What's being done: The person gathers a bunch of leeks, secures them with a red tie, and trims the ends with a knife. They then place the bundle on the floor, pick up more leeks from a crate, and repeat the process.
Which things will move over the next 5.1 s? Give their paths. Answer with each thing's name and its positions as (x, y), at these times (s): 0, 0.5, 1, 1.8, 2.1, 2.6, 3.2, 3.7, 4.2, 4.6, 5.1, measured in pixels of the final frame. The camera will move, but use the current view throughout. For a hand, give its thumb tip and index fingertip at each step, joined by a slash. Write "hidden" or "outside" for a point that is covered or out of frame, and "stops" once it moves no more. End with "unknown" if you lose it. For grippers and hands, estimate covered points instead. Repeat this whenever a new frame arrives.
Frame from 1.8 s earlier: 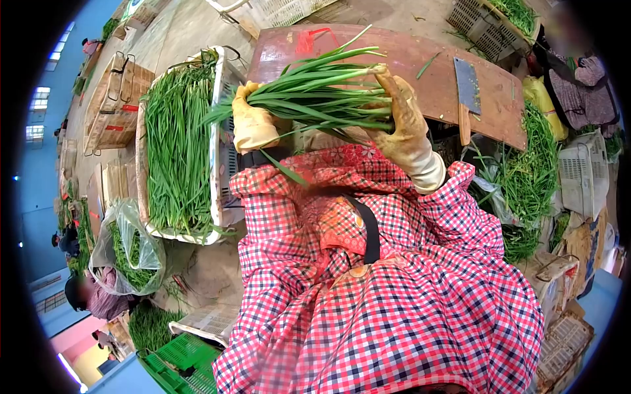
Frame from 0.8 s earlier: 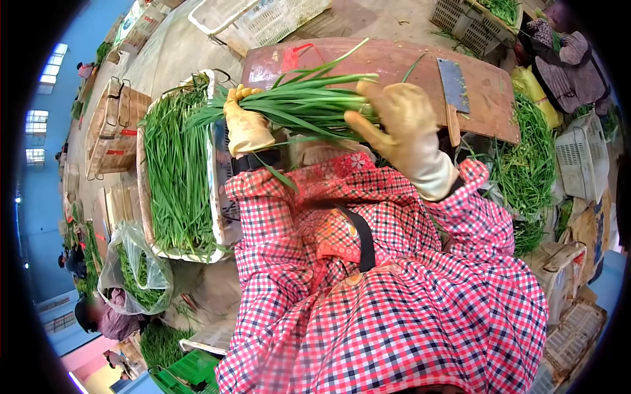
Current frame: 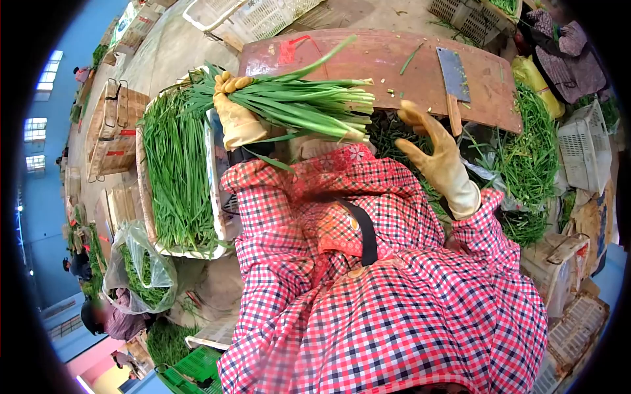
large bunch of trimmed green leeks: (291, 102) (289, 107) (287, 107) (287, 126) (274, 127) (272, 120) (298, 111) (280, 120) (270, 140) (266, 140) (256, 142)
left hand: (220, 80)/(223, 85) (215, 86)/(222, 87) (209, 85)/(220, 84) (203, 84)/(209, 90) (189, 97)/(197, 107) (185, 103)/(195, 118) (209, 88)/(219, 94) (188, 105)/(201, 116) (180, 113)/(194, 121) (174, 113)/(185, 122) (162, 126)/(174, 132)
right hand: (406, 142)/(407, 117) (384, 131)/(383, 119) (350, 135)/(348, 122) (360, 129)/(363, 120) (402, 147)/(398, 145) (332, 156)/(325, 153) (370, 153)/(372, 146) (386, 148)/(381, 144) (324, 189)/(334, 175) (350, 165)/(354, 151) (366, 151)/(369, 130)

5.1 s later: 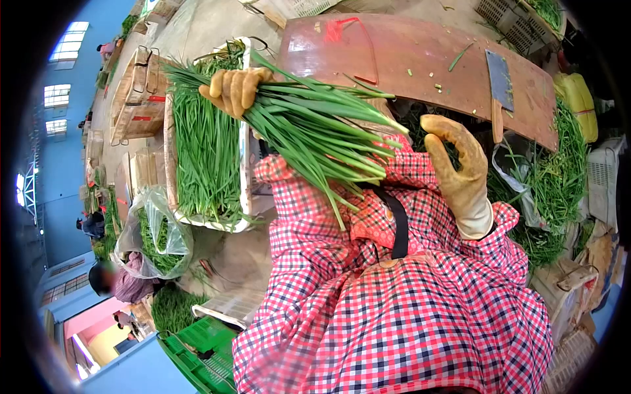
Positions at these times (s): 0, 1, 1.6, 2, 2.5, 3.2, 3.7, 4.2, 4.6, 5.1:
large bunch of trimmed green leeks: (304, 119) (314, 86) (322, 90) (299, 111) (295, 92) (319, 95) (338, 81) (508, 98) (530, 42) (361, 27)
left hand: (200, 91)/(215, 99) (226, 55)/(241, 58) (253, 70)/(262, 69) (223, 89)/(234, 91) (219, 74)/(229, 72) (248, 56)/(256, 58) (244, 30)/(256, 31) (257, 10)/outside (538, 156)/(556, 133) (383, 23)/(407, 18)
right hand: (421, 146)/(427, 126) (361, 137)/(386, 67) (373, 115)/(378, 78) (348, 133)/(343, 93) (350, 126)/(340, 106) (361, 144)/(344, 110) (400, 154)/(382, 123) (587, 147)/(580, 129) (591, 91)/(585, 75) (446, 53)/(442, 42)

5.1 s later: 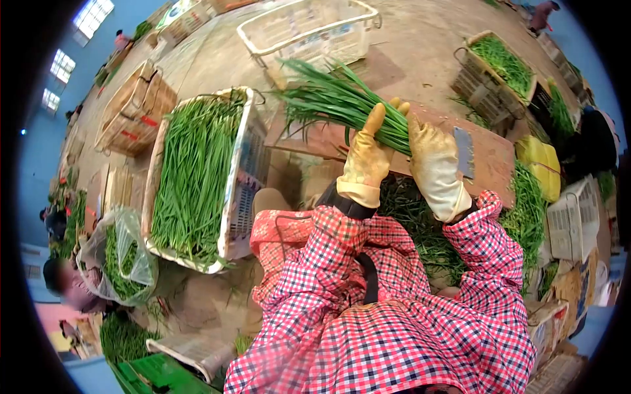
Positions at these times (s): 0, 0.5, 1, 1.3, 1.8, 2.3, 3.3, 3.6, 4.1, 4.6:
large bunch of trimmed green leeks: (357, 106) (302, 103) (319, 130) (324, 134) (306, 132) (320, 132) (311, 132) (318, 134) stops
left hand: (375, 106)/(393, 103) (298, 86)/(304, 82) (283, 128)/(282, 108) (317, 109)/(299, 81) (347, 136)/(358, 115) (349, 132)/(352, 121) (355, 136)/(355, 121) (349, 137)/(359, 113) stops
right hand: (418, 132)/(416, 124) (370, 109)/(361, 96) (375, 124)/(371, 119) (372, 126)/(371, 123) (369, 126)/(368, 122) (362, 155)/(369, 142) (366, 138)/(374, 123) (381, 130)/(382, 120) (368, 131)/(372, 116) (380, 132)/(379, 128)

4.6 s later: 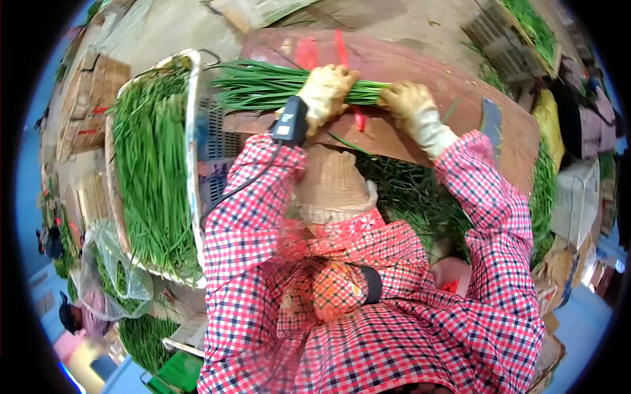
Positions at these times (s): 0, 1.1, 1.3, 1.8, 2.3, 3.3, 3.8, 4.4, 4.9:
large bunch of trimmed green leeks: (301, 89) (297, 75) (324, 69) stops
small handful of green leeks: hidden hidden hidden hidden hidden hidden (172, 255) (83, 243) (140, 221)
left hand: (344, 104)/(357, 75) (162, 261)/(156, 257) (175, 290)/(173, 286) (179, 236)/(172, 227) (203, 231)/(197, 220) (177, 272)/(172, 273) (180, 268)/(178, 268) (158, 279)/(156, 274) (146, 277)/(113, 264)
right hand: (388, 102)/(388, 97) (246, 117)/(241, 117) (286, 73)/(285, 73) (252, 157)/(245, 153) (276, 161)/(273, 157) (133, 188)/(121, 190) (165, 266)/(154, 272) (51, 231)/(53, 229) (86, 182)/(91, 187)

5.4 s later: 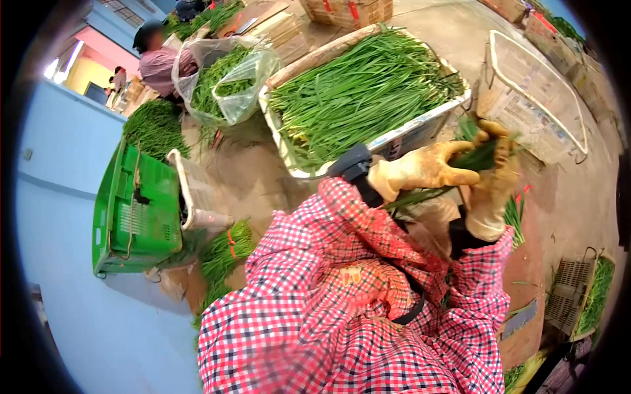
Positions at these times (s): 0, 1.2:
left hand: (472, 180)/(471, 148) (318, 130)/(319, 118)
right hand: (509, 138)/(492, 126) (303, 90)/(300, 84)

